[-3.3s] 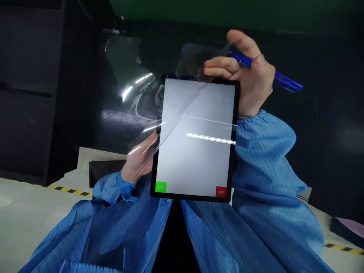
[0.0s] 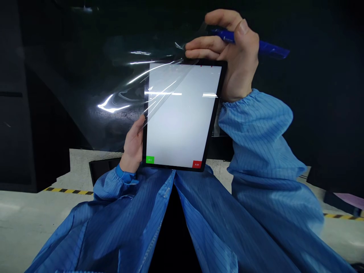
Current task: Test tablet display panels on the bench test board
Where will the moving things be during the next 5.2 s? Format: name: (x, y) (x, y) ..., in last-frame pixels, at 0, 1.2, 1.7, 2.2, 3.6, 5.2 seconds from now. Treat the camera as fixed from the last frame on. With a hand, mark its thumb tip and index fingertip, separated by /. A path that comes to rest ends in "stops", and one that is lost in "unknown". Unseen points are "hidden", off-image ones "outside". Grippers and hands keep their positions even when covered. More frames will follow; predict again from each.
tablet display panel: (182, 115) (181, 115) (181, 115) (181, 117) (180, 122) (181, 121)
blue marker pen: (250, 43) (250, 44) (252, 43) (255, 40) (270, 28) hidden
clear protective film: (130, 91) (130, 92) (127, 92) (130, 88) (114, 117) (181, 121)
left hand: (140, 117)/(152, 111) (140, 117)/(153, 110) (138, 117)/(152, 109) (141, 116)/(155, 113) (141, 117)/(151, 121) (155, 128)/(157, 125)
right hand: (239, 13)/(212, 19) (238, 17)/(211, 18) (238, 15)/(212, 16) (242, 13)/(218, 9) outside/(217, 15) (197, 123)/(193, 121)

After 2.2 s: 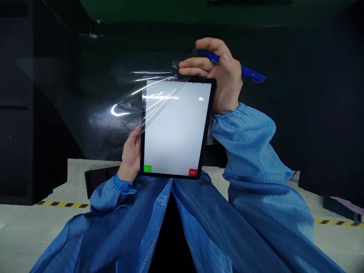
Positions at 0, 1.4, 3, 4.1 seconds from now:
blue marker pen: (233, 67) (244, 59) (237, 122) (206, 58)
clear protective film: (130, 102) (114, 129) (177, 130) (116, 104)
left hand: (139, 126)/(152, 123) (139, 127)/(149, 131) (152, 138)/(155, 134) (146, 127)/(156, 123)
right hand: (221, 48)/(202, 43) (237, 33)/(202, 47) (187, 136)/(182, 136) (177, 59)/(168, 33)

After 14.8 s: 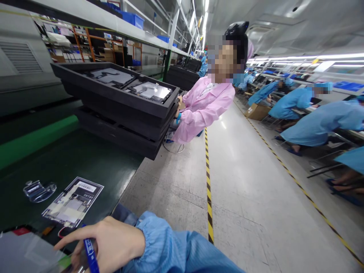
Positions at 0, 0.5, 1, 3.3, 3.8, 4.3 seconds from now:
blue marker pen: (91, 256) (101, 226) (110, 198) hidden hidden outside

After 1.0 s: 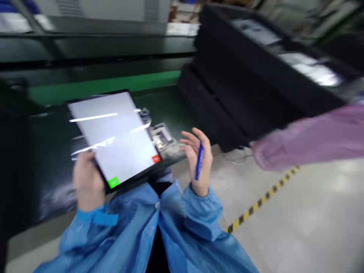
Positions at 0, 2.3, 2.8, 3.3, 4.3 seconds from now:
tablet display panel: (115, 139) (115, 152) (117, 153) (117, 151) (115, 150)
blue marker pen: (200, 159) hidden hidden (133, 191) hidden
clear protective film: (111, 140) hidden hidden (117, 150) (115, 150)
left hand: (107, 142)/(121, 146) (87, 160)/(97, 153) (89, 159)/(102, 155) (90, 159)/(103, 153) (90, 159)/(102, 151)

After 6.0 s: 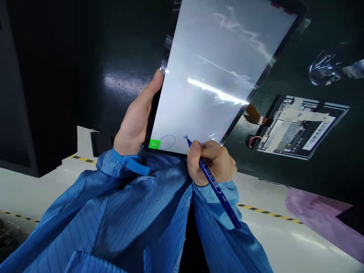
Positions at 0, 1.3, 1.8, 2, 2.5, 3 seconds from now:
tablet display panel: (212, 80) (212, 81) (212, 81) (212, 82) (212, 82) (209, 87)
blue marker pen: (213, 183) (212, 186) (216, 189) (223, 194) (223, 189) (266, 152)
left hand: (157, 74)/(178, 61) (161, 72)/(179, 57) (160, 72)/(179, 61) (159, 74)/(186, 69) (161, 71)/(193, 68) (157, 70)/(174, 64)
right hand: (193, 141)/(201, 162) (191, 142)/(199, 164) (195, 144)/(202, 167) (210, 149)/(208, 168) (202, 144)/(205, 166) (246, 120)/(250, 90)

